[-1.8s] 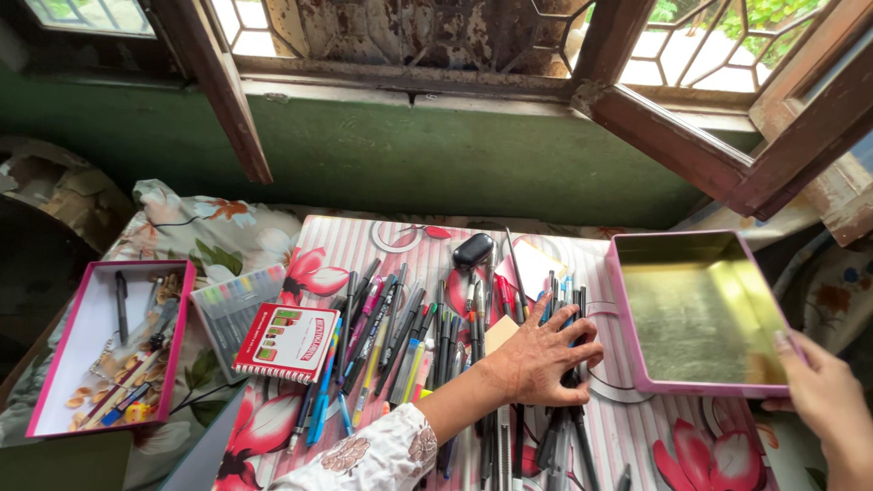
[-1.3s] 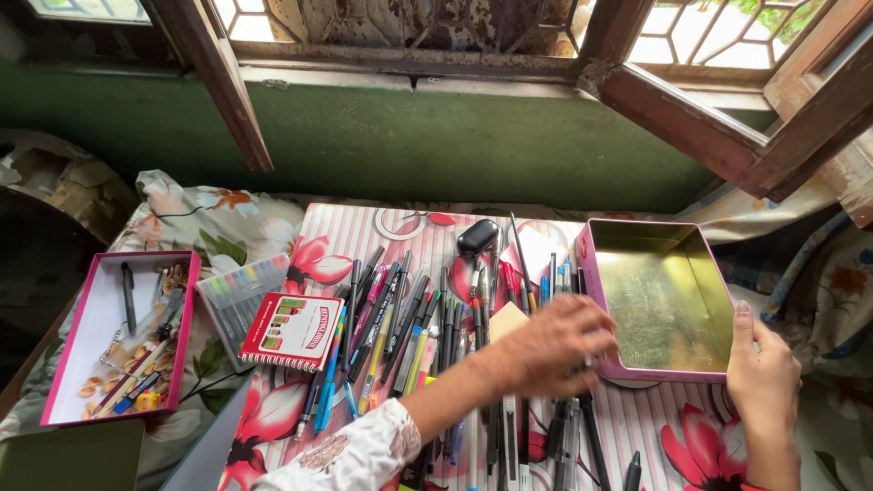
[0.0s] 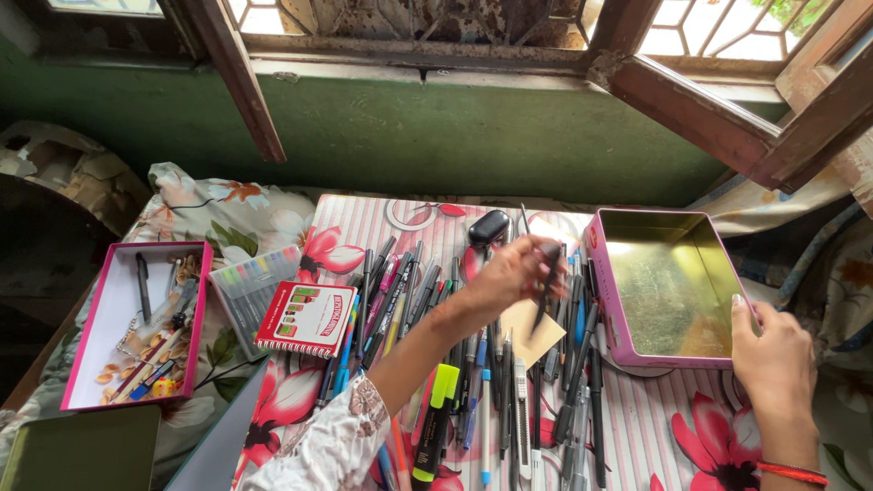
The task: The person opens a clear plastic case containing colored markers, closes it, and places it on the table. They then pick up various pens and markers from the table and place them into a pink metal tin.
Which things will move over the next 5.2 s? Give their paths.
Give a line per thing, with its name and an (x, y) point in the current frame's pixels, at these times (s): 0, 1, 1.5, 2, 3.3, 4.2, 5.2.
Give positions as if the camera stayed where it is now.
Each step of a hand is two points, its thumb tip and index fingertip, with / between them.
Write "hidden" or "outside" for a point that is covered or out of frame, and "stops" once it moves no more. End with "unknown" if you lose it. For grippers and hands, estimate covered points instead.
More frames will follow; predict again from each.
black pen: (544, 291) (412, 224) (392, 225) (388, 226) (520, 246) (515, 257) (511, 271)
black earbud case: (488, 226) (488, 226) (477, 226) (461, 222) stops
left hand: (545, 246)/(562, 253) (426, 221)/(424, 204) (405, 225)/(409, 202) (398, 221)/(404, 203) (417, 292)/(413, 282) (440, 334)/(437, 279) (372, 262)/(368, 259)
right hand: (740, 302)/(749, 311) (522, 268)/(521, 250) (486, 235)/(472, 200) (466, 228)/(457, 195) (520, 270)/(521, 246) (515, 282)/(520, 250) (515, 289)/(518, 261)

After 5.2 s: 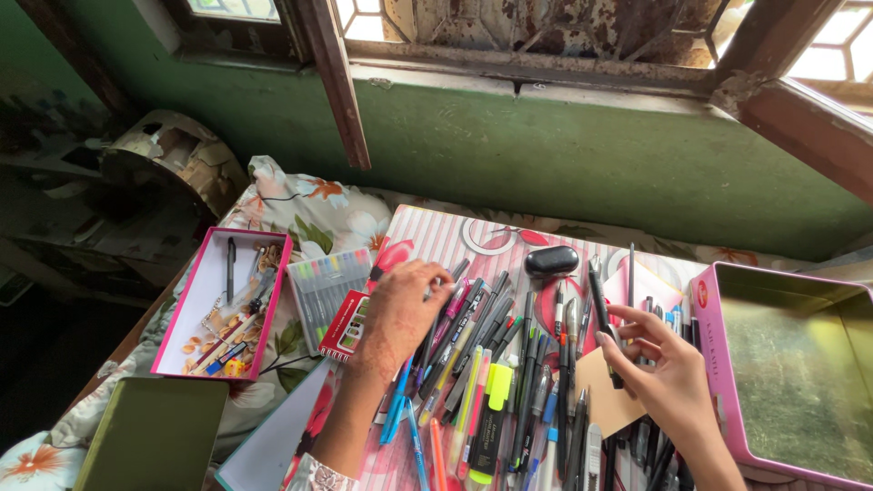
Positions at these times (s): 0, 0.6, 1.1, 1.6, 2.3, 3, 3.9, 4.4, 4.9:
red spiral notebook: (349, 327) (349, 327) (349, 327) (349, 327) (399, 243) (412, 262) stops
thin dark blue pen: (447, 282) (454, 277) (491, 331) stops
bright blue capped pen: (397, 402) (397, 402) (397, 402) (397, 402) (397, 402) (403, 394) (613, 336) stops
left hand: (450, 289)/(445, 284) (451, 296)/(441, 290) (449, 271)/(448, 262) (431, 297)/(419, 274) (383, 210)/(386, 213) (428, 357)/(408, 352) (493, 307)/(499, 301) (418, 337)/(418, 328) (425, 394)/(409, 385)
right hand: (604, 344)/(610, 311) (601, 347)/(604, 314) (611, 346)/(606, 317) (612, 346)/(604, 318) (612, 343)/(604, 316) (612, 345)/(604, 319) (644, 320)/(620, 310) stops

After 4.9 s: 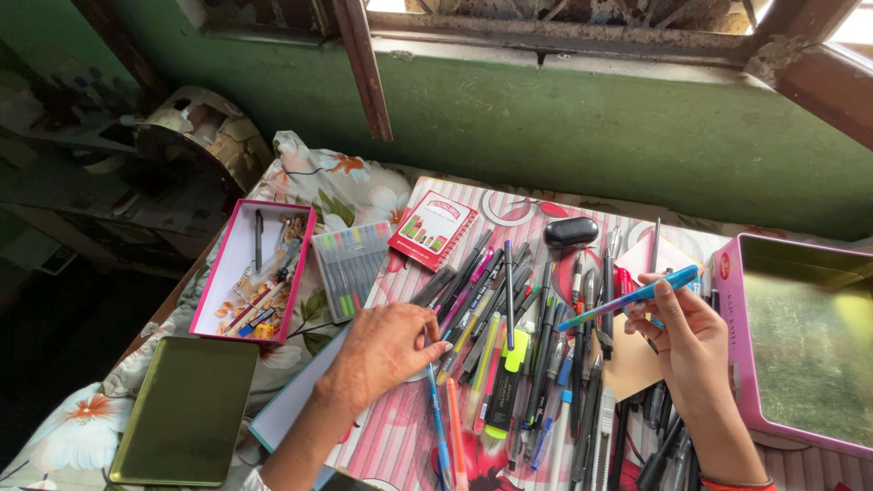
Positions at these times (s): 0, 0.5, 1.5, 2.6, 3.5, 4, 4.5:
bright blue capped pen: (629, 297) (632, 299) (754, 294) hidden hidden hidden hidden
black and white marker: (472, 299) (469, 303) (590, 280) (578, 279) (602, 271) (610, 267) (601, 277)
translucent light blue pen: (439, 423) (439, 423) (439, 423) (439, 423) (485, 287) (563, 296) (566, 304)
left hand: (444, 352)/(429, 345) (442, 346)/(429, 333) (572, 217)/(576, 220) (426, 323)/(431, 305) (459, 254)/(469, 253) (532, 305)/(528, 293) (480, 286)/(485, 274)
right hand: (666, 289)/(642, 280) (667, 288)/(641, 280) (758, 313)/(776, 296) (585, 294)/(579, 275) (607, 291)/(613, 268) (610, 287)/(619, 268) (604, 292)/(611, 271)

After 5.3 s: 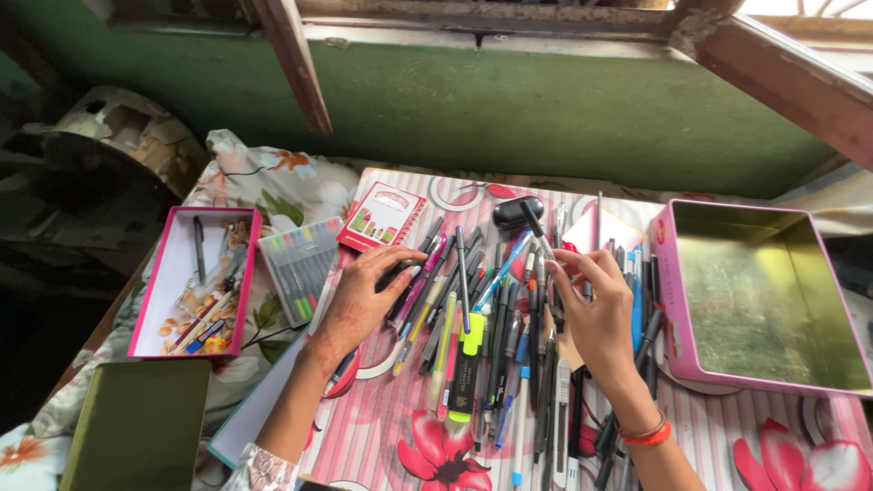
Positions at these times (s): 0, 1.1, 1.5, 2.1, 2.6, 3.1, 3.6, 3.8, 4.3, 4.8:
black and white marker: (544, 245) (731, 312) (697, 291) stops
orange pen: hidden hidden hidden (316, 238) (426, 209) (531, 257) (545, 275) (541, 285) stops
magenta pen: (420, 277) (420, 277) (420, 277) (420, 277) (420, 277) (420, 277) (420, 277) (420, 277) (420, 277) (438, 251)
left hand: (414, 276)/(421, 257) (224, 396)/(224, 380) (236, 431)/(231, 421) (305, 260)/(307, 238) (426, 219)/(448, 199) (518, 267)/(533, 253) (468, 214)/(478, 209) (411, 232)/(415, 221) (393, 291)/(389, 266) (437, 265)/(419, 246)
right hand: (549, 269)/(555, 252) (707, 292)/(721, 278) (714, 288)/(723, 274) (662, 272)/(661, 257) (632, 271)/(628, 252) (554, 259)/(542, 243) (565, 218)/(550, 231) (545, 231)/(543, 221) (514, 269)/(509, 256) (510, 289)/(507, 273)

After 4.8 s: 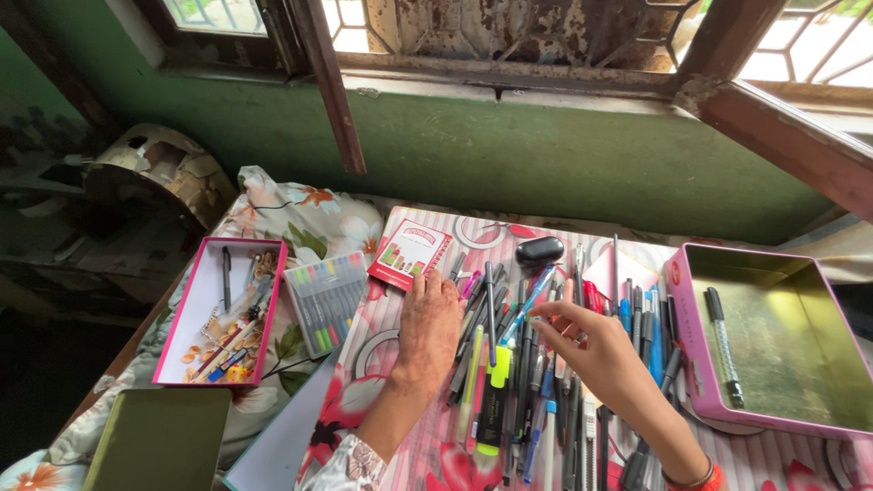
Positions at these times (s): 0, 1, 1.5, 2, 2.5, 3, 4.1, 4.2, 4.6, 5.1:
magenta pen: (468, 288) (527, 264) (716, 262) (734, 325) (713, 314) stops
left hand: (462, 302)/(445, 283) (531, 278)/(526, 270) (510, 270)/(508, 269) (533, 250)/(529, 248) (547, 265)/(546, 260) (547, 271)/(545, 266) (518, 249)/(520, 247) (517, 249)/(518, 247) (523, 261)/(520, 258) (540, 308)/(539, 289)
right hand: (537, 328)/(532, 312) (546, 321)/(542, 295) (717, 315)/(723, 297) (741, 359)/(755, 349) (718, 354)/(727, 337) (719, 337)/(739, 318) (579, 326)/(596, 296) (579, 325)/(591, 302) (559, 332)/(578, 329) (568, 330)/(587, 331)

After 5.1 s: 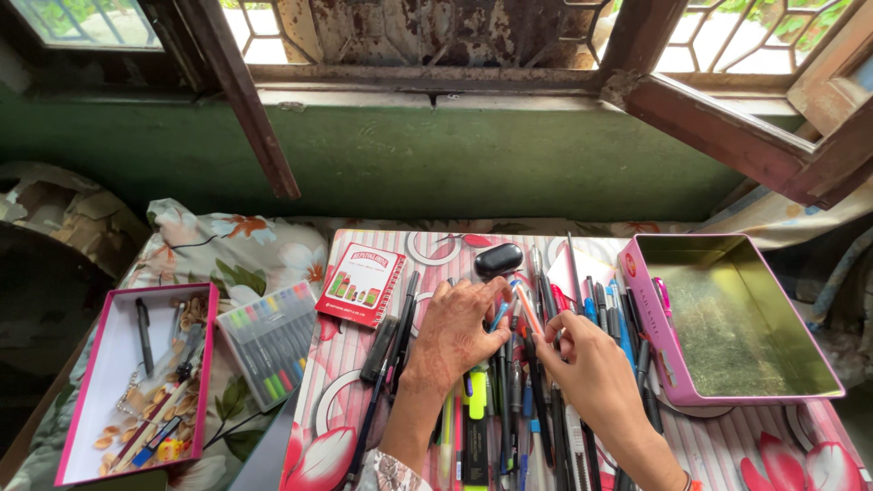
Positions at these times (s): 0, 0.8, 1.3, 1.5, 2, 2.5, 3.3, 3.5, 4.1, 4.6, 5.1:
black and white marker: (662, 298) (662, 298) (662, 298) (662, 298) (662, 298) (662, 298) (694, 318) (720, 302) (737, 312) (709, 350) (679, 303)
translucent light blue pen: (499, 315) (520, 316) (672, 286) (743, 262) (746, 322) (812, 316) stops
orange pen: (532, 318) (528, 329) (552, 331) stops
left hand: (507, 323)/(503, 303) (520, 324)/(502, 299) (511, 279)/(515, 277) (509, 276)/(509, 276) (484, 271)/(484, 268) (488, 269)/(484, 264) (487, 269)/(485, 265) (487, 268)/(484, 263) (488, 268)/(485, 265) (516, 271)/(515, 267) (617, 340)/(687, 311)
right hand: (539, 343)/(558, 341) (545, 331)/(546, 324) (688, 293)/(671, 286) (738, 304)/(741, 295) (693, 349)/(691, 332) (693, 315)/(693, 295) (684, 297)/(678, 269) (737, 268)/(732, 243) (766, 351)/(759, 323) (723, 395)/(706, 364) (710, 343)/(710, 315)

